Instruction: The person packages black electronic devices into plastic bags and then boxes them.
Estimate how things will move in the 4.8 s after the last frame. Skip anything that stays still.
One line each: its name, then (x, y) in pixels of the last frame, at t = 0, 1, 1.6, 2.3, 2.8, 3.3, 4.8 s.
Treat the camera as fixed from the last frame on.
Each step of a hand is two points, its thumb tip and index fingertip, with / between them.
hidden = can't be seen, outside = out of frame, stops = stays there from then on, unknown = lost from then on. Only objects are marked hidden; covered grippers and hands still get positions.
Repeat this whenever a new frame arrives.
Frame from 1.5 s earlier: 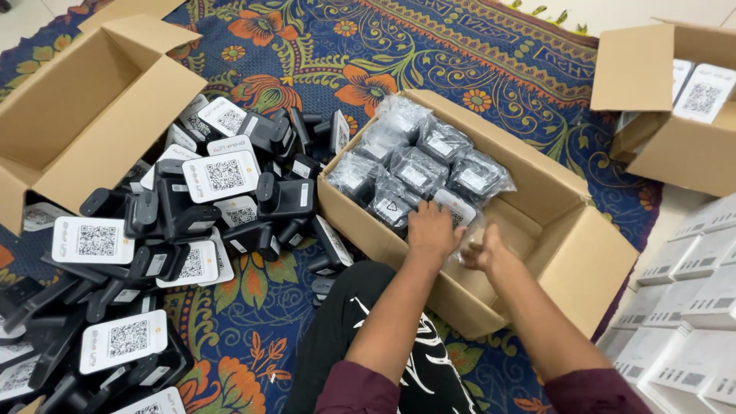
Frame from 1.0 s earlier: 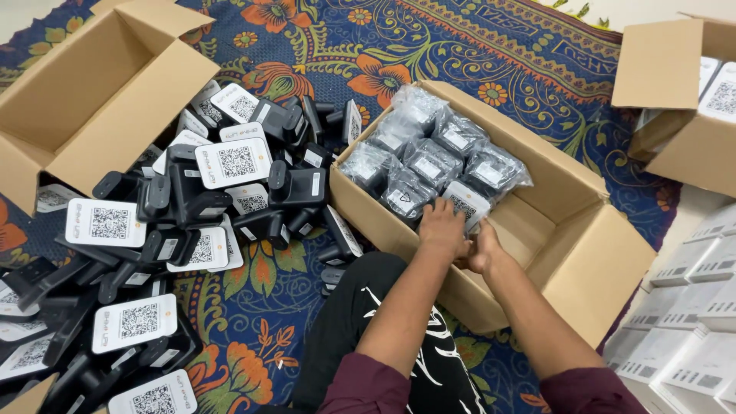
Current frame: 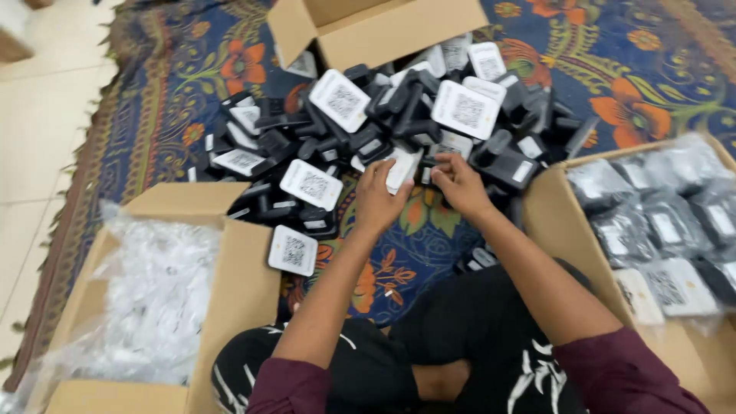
clear plastic bag: hidden (210, 239) (212, 243) (217, 236) (180, 210) (378, 216) (389, 245)
left hand: (409, 183)/(391, 160) (233, 260)/(227, 248) (241, 263)/(243, 256) (231, 257)/(233, 246) (216, 208)/(213, 202) (371, 209)/(361, 192) (342, 219)/(348, 216)
right hand: (436, 172)/(438, 157) (228, 251)/(228, 237) (226, 261)/(214, 237) (283, 252)/(268, 236) (326, 234)/(313, 216) (393, 219)/(387, 197) (402, 208)/(399, 204)

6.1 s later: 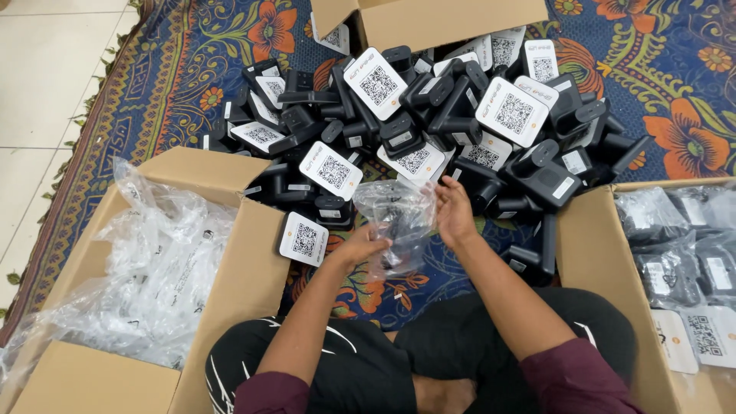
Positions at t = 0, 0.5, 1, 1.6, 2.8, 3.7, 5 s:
clear plastic bag: (397, 224) (408, 229) (400, 211) (400, 214) (411, 206) (387, 201) (393, 214)
left hand: (394, 242)/(389, 223) (392, 244)/(384, 213) (336, 195)/(350, 203) (349, 206)/(354, 209) (352, 200)/(357, 199) (342, 192)/(342, 189) (326, 194)/(325, 188)
right hand: (447, 189)/(444, 180) (421, 207)/(416, 204) (447, 189)/(441, 191) (442, 182)/(438, 185) (467, 174)/(461, 177) (437, 196)/(442, 184) (454, 176)/(449, 181)

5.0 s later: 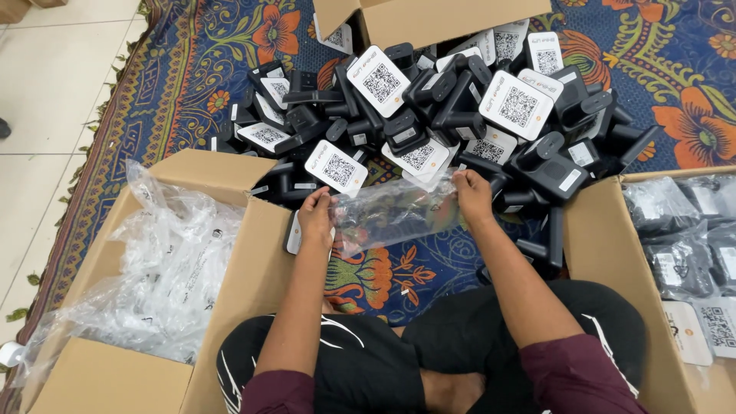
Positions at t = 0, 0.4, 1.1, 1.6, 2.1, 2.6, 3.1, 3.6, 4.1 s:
clear plastic bag: (396, 213) (396, 211) (405, 227) (411, 237) (412, 236) (419, 237) (414, 233) (426, 226) (415, 222)
left hand: (329, 193)/(329, 188) (328, 196)/(328, 191) (338, 207)/(340, 198) (364, 218)/(368, 228) (354, 230)/(350, 228) (359, 231)/(358, 233) (354, 229)/(354, 230) (376, 248)/(372, 252) (381, 230)/(380, 227)
right hand: (456, 173)/(451, 178) (456, 177)/(451, 180) (457, 187)/(459, 181) (440, 208)/(444, 187) (442, 246)/(419, 224) (443, 246)/(427, 232) (434, 254)/(423, 220) (432, 245)/(435, 213) (389, 250)/(387, 216)

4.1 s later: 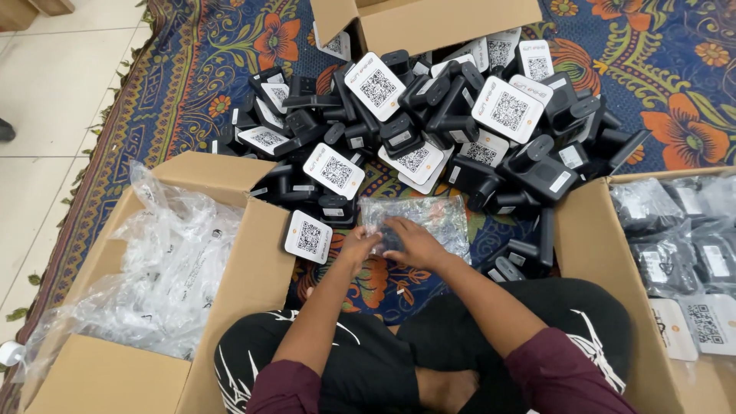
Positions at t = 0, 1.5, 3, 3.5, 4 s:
clear plastic bag: (414, 227) (382, 217) (414, 231) (453, 245) (453, 245)
left hand: (381, 235)/(380, 232) (354, 198)/(348, 189) (381, 204)/(379, 204) (478, 194)/(463, 176) (458, 201)/(449, 189)
right hand: (388, 254)/(386, 220) (415, 198)/(417, 194) (453, 197)/(457, 190) (487, 201)/(489, 195) (469, 188)/(458, 200)

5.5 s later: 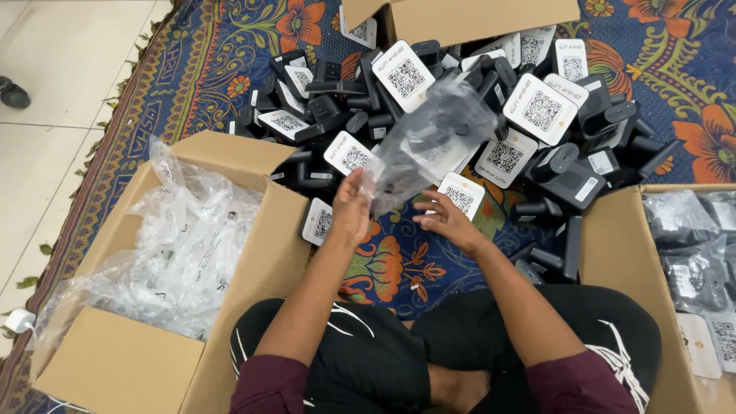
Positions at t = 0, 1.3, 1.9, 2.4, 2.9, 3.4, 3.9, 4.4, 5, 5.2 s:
clear plastic bag: (428, 140) (402, 184) (392, 183) (387, 183) (378, 182) (376, 173) (385, 171) (381, 175) (370, 177) (371, 171)
black QR code device: (459, 198) (459, 198) (462, 197) (460, 202) (449, 217) (440, 198) (439, 197) (431, 187) (421, 202) (420, 195)
left hand: (369, 195)/(360, 169) (375, 201)/(369, 199) (393, 232)/(388, 225) (389, 238)/(389, 227) (384, 232)/(388, 220) (370, 199)/(362, 206) (381, 192)/(373, 200) (382, 191)/(375, 198) (375, 186)/(371, 195) (379, 189)/(373, 192)
right hand: (424, 219)/(424, 193) (432, 202)/(437, 194) (460, 205)/(472, 188) (463, 205)/(465, 205) (463, 198)/(462, 200) (472, 188)/(464, 188) (469, 180)/(448, 180) (458, 186)/(444, 181) (451, 201)/(437, 187) (447, 198)/(441, 180)

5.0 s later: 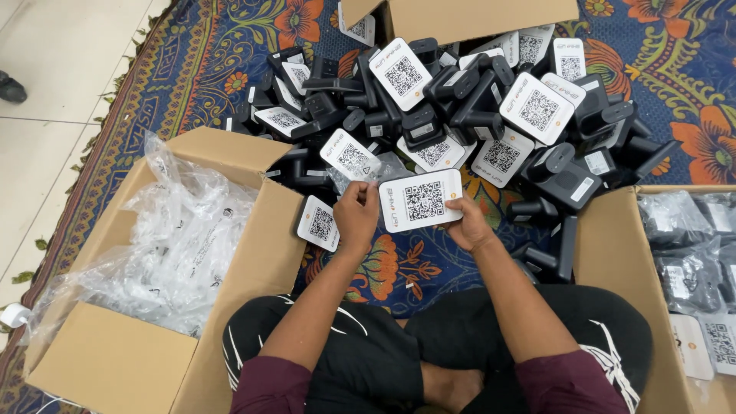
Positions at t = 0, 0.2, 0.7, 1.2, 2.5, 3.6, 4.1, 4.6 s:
clear plastic bag: (370, 175) (371, 169) (369, 168) (358, 131) (355, 124) (409, 139) (425, 156) (422, 211)
black QR code device: (421, 200) (420, 194) (420, 191) (408, 184) (402, 182) (432, 158) (430, 158) (418, 202)
left hand: (375, 184)/(371, 192) (379, 187)/(373, 190) (410, 212)/(402, 211) (405, 208)/(406, 200) (397, 200)/(385, 194) (412, 209)/(413, 209) (425, 212)/(409, 210) (419, 217)/(419, 215)
right hand: (450, 200)/(437, 186) (446, 197)/(441, 179) (452, 189)/(434, 188) (426, 212)/(425, 192) (422, 208)/(422, 186) (445, 192)/(439, 174) (436, 196)/(439, 173) (427, 212)/(424, 207)

